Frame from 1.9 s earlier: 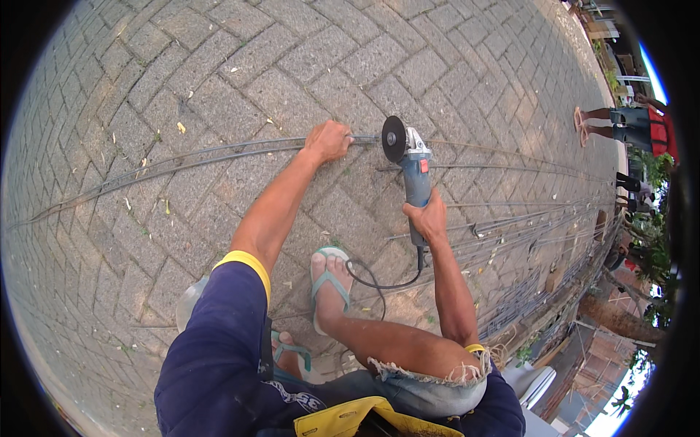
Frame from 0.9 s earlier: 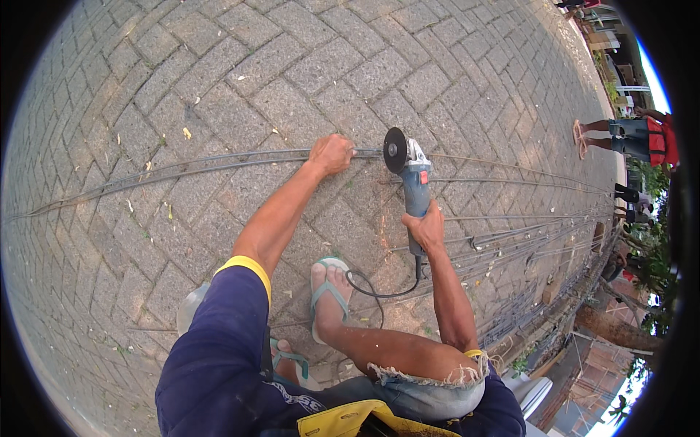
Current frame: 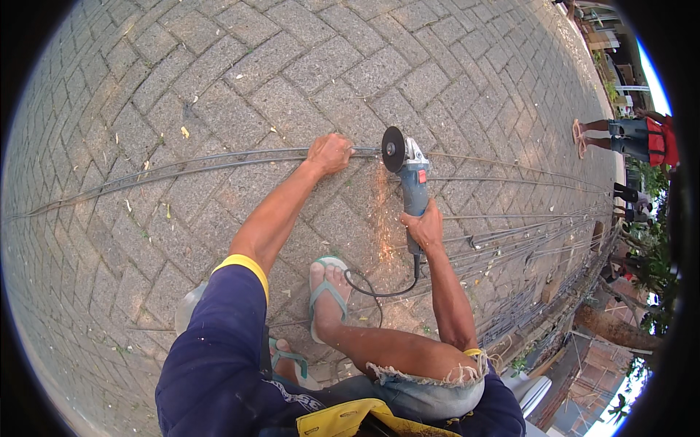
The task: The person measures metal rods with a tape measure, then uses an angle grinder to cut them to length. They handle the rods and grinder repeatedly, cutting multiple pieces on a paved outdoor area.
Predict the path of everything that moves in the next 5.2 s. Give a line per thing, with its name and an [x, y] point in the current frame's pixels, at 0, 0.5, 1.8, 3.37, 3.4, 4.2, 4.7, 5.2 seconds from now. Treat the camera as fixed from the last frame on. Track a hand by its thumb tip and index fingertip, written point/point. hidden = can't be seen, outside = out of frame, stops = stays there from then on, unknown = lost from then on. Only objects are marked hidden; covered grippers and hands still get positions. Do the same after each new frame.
blue-grey angle grinder: [412, 185] [413, 185] [667, 187] hidden hidden hidden hidden hidden
bundle of long metal rods: [235, 158] [235, 159] [191, 161] stops
left hand: [352, 152]/[347, 152] [352, 152]/[346, 152] [523, 187]/[473, 197] unknown
right hand: [404, 216]/[423, 206] [404, 217]/[423, 207] [480, 228]/[504, 226] unknown

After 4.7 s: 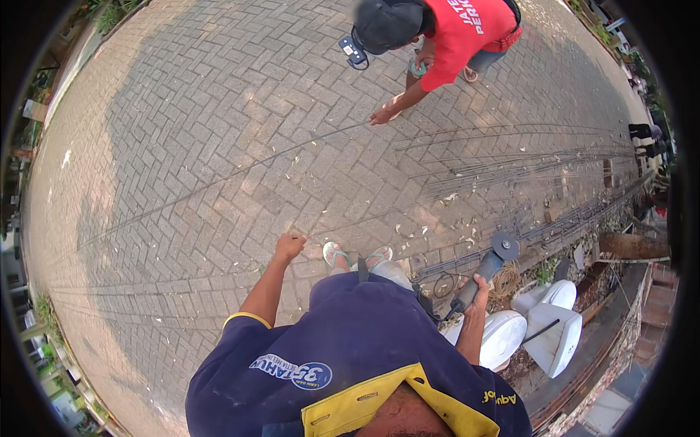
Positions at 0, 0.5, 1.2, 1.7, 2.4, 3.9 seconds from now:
blue-grey angle grinder: [488, 267] [480, 298] [488, 301] [459, 249] [452, 243] [450, 247]
left hand: [306, 238]/[303, 239] [307, 231]/[306, 233] [313, 229]/[310, 230] [284, 266]/[278, 265] [242, 265]/[239, 260] [320, 225]/[317, 220]
right hand: [477, 275]/[472, 277] [465, 302]/[462, 302] [468, 305]/[464, 303] [445, 253]/[440, 254] [441, 246]/[439, 246] [412, 292]/[415, 303]

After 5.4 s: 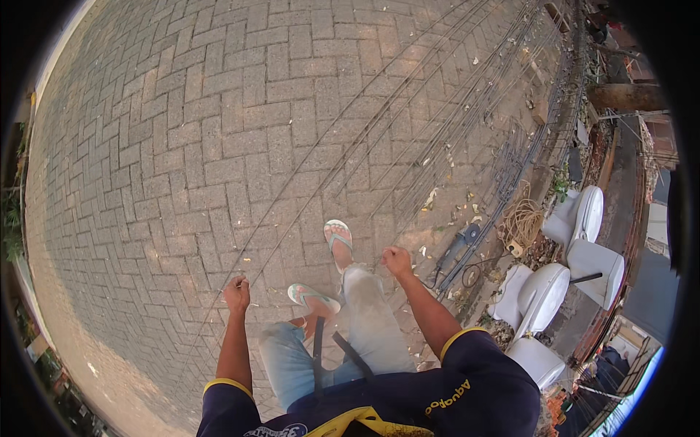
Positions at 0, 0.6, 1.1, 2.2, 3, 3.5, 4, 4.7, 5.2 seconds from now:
bundle of long metal rods: [312, 199] [312, 199] [312, 199] [322, 200] [326, 197] [330, 194] [337, 187] [330, 190] [323, 193]
single thin metal rod: [355, 98] [322, 138] [358, 111] [355, 145] [359, 144] [364, 141] [368, 137] stops
left hand: [245, 280]/[243, 278] [273, 198]/[271, 194] [279, 198]/[278, 196] [312, 199]/[309, 192] [314, 199]/[317, 191] [312, 199]/[315, 191] [308, 196]/[313, 191] [310, 197]/[314, 190] [314, 194]/[314, 191]
right hand: [384, 252]/[382, 255] [311, 211]/[311, 209] [306, 210]/[309, 203] [312, 209]/[310, 205] [318, 209]/[316, 206] [318, 211]/[314, 207] [346, 215]/[344, 211] [390, 240]/[392, 236] [395, 282]/[399, 280]

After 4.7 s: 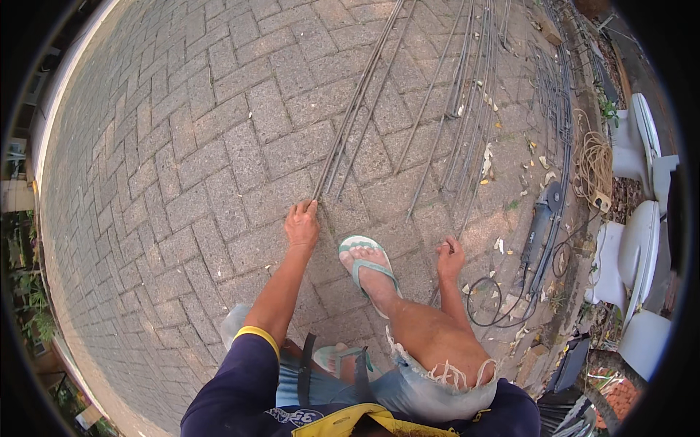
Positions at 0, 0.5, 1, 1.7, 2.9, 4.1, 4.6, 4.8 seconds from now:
blue-grey angle grinder: [540, 221] [540, 221] [540, 221] [540, 221] [477, 192] [385, 168] [385, 183] [387, 183]
bundle of long metal rods: [322, 186] [322, 186] [325, 180] [316, 189] [307, 224] stops
left hand: [310, 213]/[314, 203] [315, 208]/[315, 204] [318, 201]/[318, 201] [306, 206]/[307, 202] [429, 215]/[469, 192] [352, 176]/[381, 157] [350, 197]/[384, 178] [351, 197]/[386, 178]
right hand: [446, 245]/[448, 239] [468, 304]/[472, 298] [519, 366]/[519, 360] [530, 254]/[545, 252] [499, 288]/[494, 254] [406, 224]/[395, 216] [399, 257]/[389, 235] [399, 256]/[387, 237]

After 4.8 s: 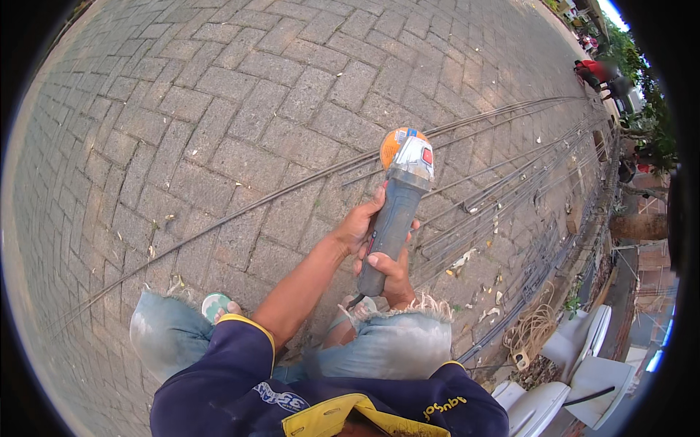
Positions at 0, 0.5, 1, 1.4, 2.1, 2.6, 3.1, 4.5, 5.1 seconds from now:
blue-grey angle grinder: [399, 203] [401, 203] [390, 198] [392, 198] [390, 188] [386, 187] [384, 184] [377, 174] [400, 192]
bundle of long metal rods: [317, 176] [317, 176] [317, 176] [317, 176] [317, 176] [265, 201] [265, 202] [260, 203] [302, 182]
left hand: [377, 183]/[407, 195] [386, 186]/[408, 200] [405, 216]/[398, 213] [399, 222]/[401, 214] [387, 206]/[368, 207] [298, 190]/[301, 180] stops
right hand: [372, 258]/[368, 239] [374, 253]/[377, 239] [375, 246]/[392, 231] [384, 253]/[379, 234] [387, 225]/[405, 205] [389, 225]/[405, 204] [387, 221]/[403, 201] [381, 210]/[397, 194] [393, 233]/[413, 217]

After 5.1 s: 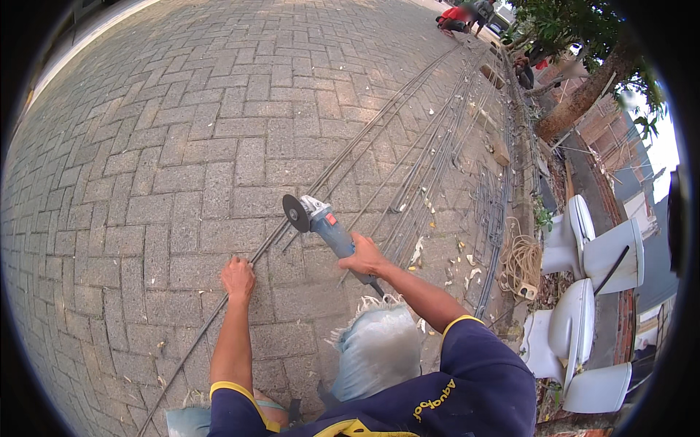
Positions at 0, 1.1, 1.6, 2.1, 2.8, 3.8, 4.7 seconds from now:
blue-grey angle grinder: [330, 231] [313, 235] [316, 232] [316, 235] [318, 235] [314, 233] [312, 231]
bundle of long metal rods: [249, 265] [231, 289] stops
left hand: [249, 268]/[245, 266] [261, 254]/[256, 255] stops
right hand: [342, 266]/[352, 244] [332, 262]/[335, 239] stops

